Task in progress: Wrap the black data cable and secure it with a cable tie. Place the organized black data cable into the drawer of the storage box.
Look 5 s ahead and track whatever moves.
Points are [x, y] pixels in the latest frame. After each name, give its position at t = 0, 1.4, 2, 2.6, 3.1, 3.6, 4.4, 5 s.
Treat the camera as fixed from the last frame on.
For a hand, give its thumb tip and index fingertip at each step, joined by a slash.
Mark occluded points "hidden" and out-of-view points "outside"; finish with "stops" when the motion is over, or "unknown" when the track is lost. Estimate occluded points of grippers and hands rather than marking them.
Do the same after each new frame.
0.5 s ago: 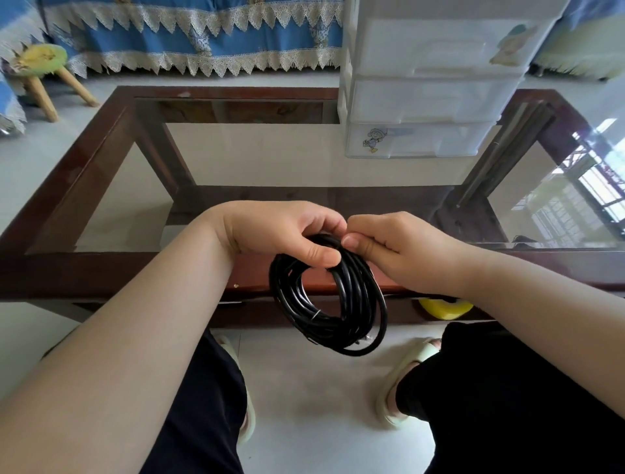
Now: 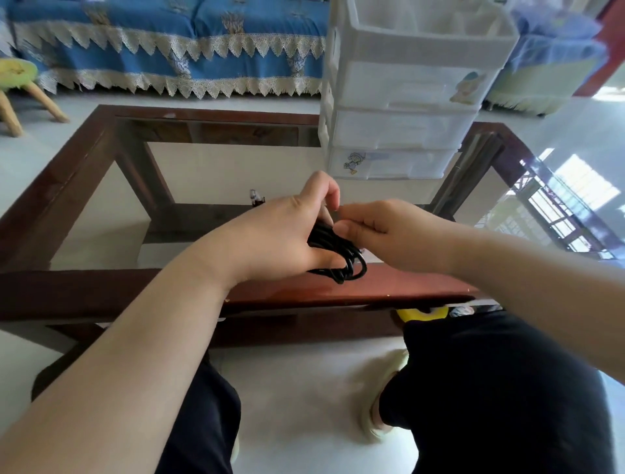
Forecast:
coiled black data cable: [330, 249] [310, 230] [312, 232] [314, 231] [317, 232] [330, 225] [342, 230] [342, 181]
left hand: [347, 261]/[338, 207] [338, 234]/[324, 215] [335, 247]/[326, 221] [341, 243]/[331, 214] [328, 254]/[349, 209] [354, 233]/[334, 208] [372, 205]/[356, 202] [356, 143]/[336, 152]
right hand: [334, 224]/[354, 242] [336, 219]/[342, 239] [341, 227]/[348, 240] [344, 232]/[342, 224] [346, 239]/[351, 246] [348, 214]/[342, 202] [359, 207]/[347, 183] [405, 101]/[401, 127]

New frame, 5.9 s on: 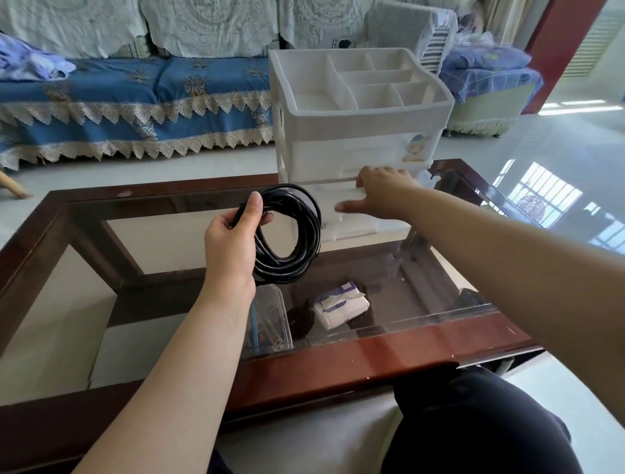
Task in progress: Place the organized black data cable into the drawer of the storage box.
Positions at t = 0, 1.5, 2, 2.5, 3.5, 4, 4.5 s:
coiled black data cable: [280, 234] [305, 221] [356, 177] [369, 199] [361, 204] hidden hidden
translucent white plastic drawer: [356, 207] [372, 229] [372, 229] [372, 229] [377, 225] [363, 199] [367, 196]
left hand: [256, 193]/[256, 207] [261, 181]/[288, 200] [287, 178]/[308, 207] [325, 218]/[307, 202] [347, 139]/[334, 107] [347, 147]/[335, 107] [333, 153]/[328, 105]
right hand: [335, 201]/[362, 186] [354, 243]/[324, 205] [386, 180]/[375, 157] [384, 196]/[372, 184] [367, 228]/[381, 243] [345, 191]/[361, 200] [349, 215]/[353, 214]

